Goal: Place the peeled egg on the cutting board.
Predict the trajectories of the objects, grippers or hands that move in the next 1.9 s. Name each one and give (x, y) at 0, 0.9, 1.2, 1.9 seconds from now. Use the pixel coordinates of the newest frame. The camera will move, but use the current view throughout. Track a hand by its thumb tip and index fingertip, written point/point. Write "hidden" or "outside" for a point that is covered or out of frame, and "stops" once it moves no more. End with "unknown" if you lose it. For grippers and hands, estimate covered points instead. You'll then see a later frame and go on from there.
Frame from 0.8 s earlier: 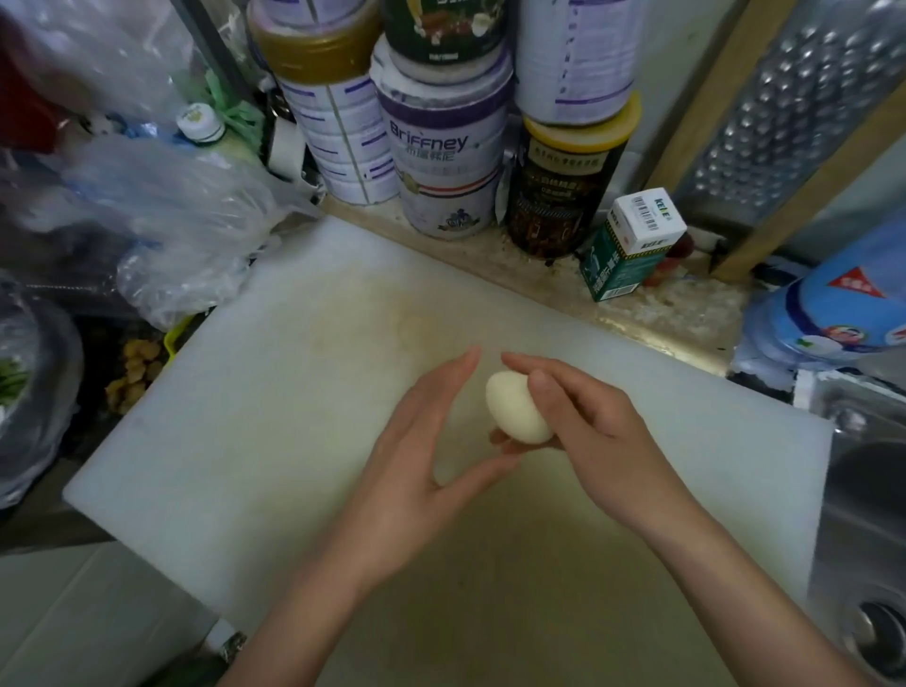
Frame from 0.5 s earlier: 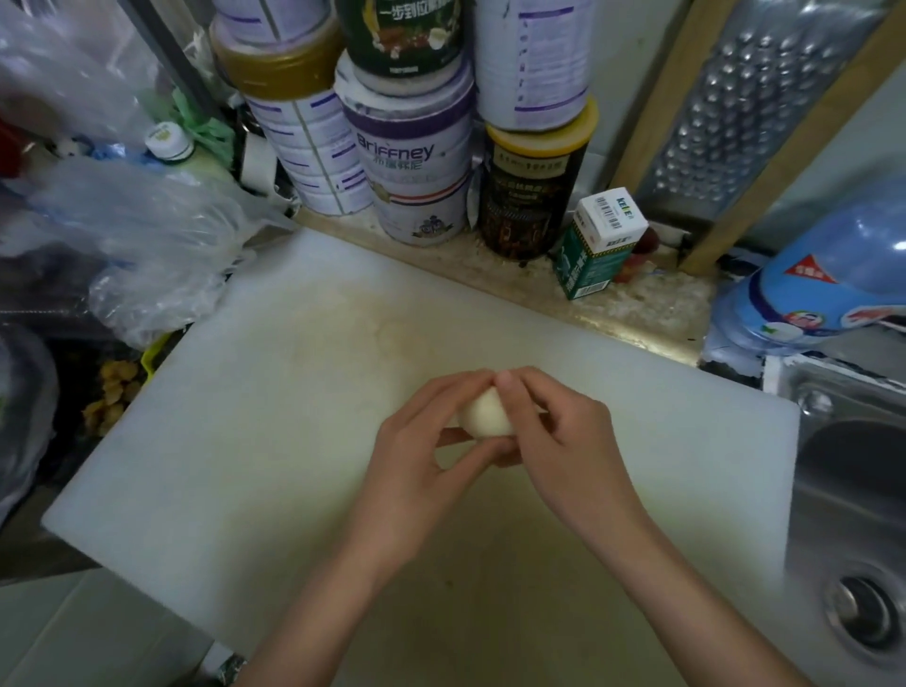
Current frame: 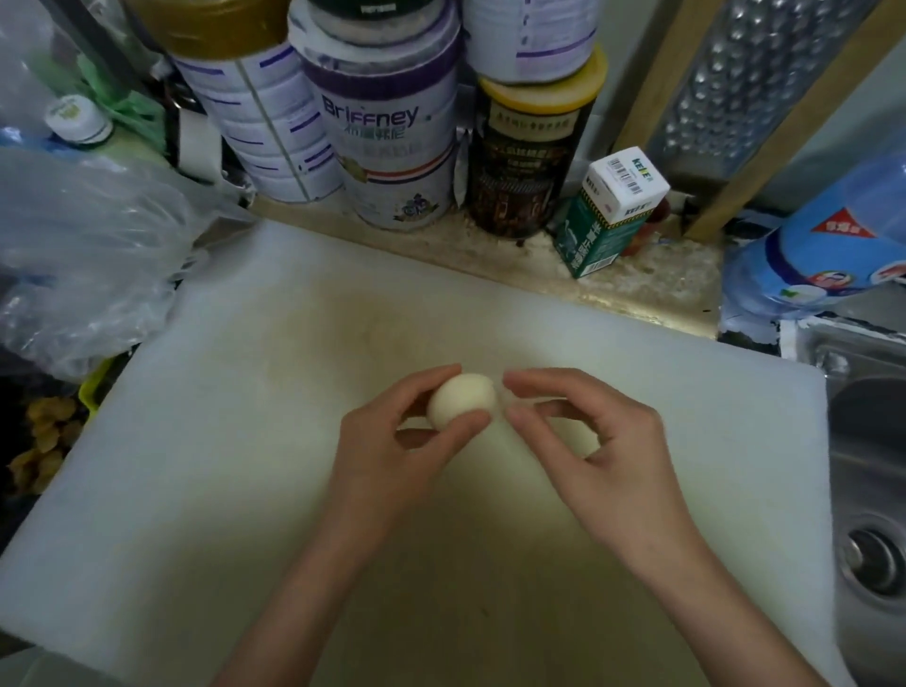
peeled white boiled egg: (463, 402) (425, 408) stops
left hand: (483, 414)/(463, 368) (377, 403)/(388, 380) (414, 430)/(421, 392) (401, 411)/(411, 380)
right hand: (505, 407)/(499, 377) (420, 404)/(436, 393) (433, 408)/(442, 382) (455, 405)/(456, 392)

